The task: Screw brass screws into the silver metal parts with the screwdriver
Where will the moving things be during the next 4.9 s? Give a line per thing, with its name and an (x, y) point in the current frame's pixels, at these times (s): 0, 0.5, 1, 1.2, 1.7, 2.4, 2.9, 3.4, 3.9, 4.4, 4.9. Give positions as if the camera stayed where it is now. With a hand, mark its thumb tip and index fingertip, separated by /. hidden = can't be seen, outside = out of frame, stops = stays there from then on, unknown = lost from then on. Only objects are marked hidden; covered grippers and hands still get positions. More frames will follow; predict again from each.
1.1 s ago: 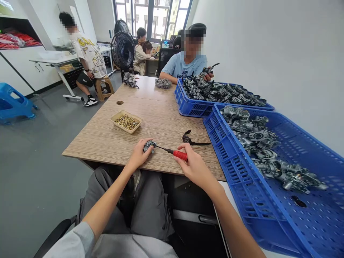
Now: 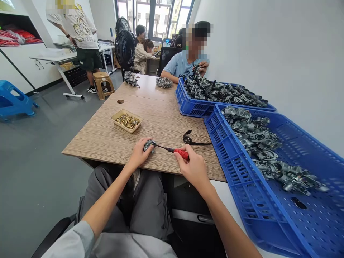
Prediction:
red-handled screwdriver: (175, 151) (184, 144) (185, 146) (184, 146) (185, 147) (185, 146) (184, 147) (185, 147) (185, 150) (181, 151) (177, 154)
left hand: (152, 146)/(153, 139) (153, 147)/(151, 135) (150, 142)/(147, 143) (151, 144)/(148, 145) (155, 149)/(151, 141) (153, 146)/(149, 139) (153, 147)/(148, 138) (154, 148)/(147, 136) (153, 150)/(151, 135) (152, 150)/(151, 136) (149, 147)/(145, 136)
right hand: (176, 152)/(179, 155) (187, 144)/(189, 147) (189, 144)/(191, 151) (189, 145)/(191, 150) (189, 145)/(193, 152) (190, 145)/(192, 150) (189, 145)/(192, 151) (189, 145)/(193, 151) (190, 144)/(192, 154) (185, 151)/(183, 153) (181, 153)/(180, 158)

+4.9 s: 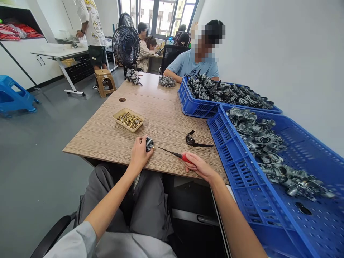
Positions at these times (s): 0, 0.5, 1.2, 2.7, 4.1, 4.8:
red-handled screwdriver: (180, 156) (178, 156) (178, 155) (171, 153) stops
right hand: (184, 154)/(183, 160) (182, 155)/(180, 160) (181, 155)/(179, 158) (177, 158)/(172, 149) stops

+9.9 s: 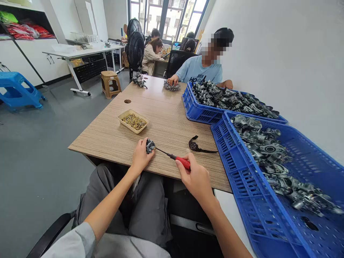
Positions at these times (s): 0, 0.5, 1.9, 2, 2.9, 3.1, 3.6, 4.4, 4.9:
right hand: (178, 161)/(182, 162) (180, 159)/(183, 163) (179, 159)/(183, 162) (179, 159)/(182, 161) (187, 151)/(187, 166) (187, 151)/(187, 167) (179, 159)/(182, 163) (181, 160)/(185, 161) (182, 160)/(182, 160)

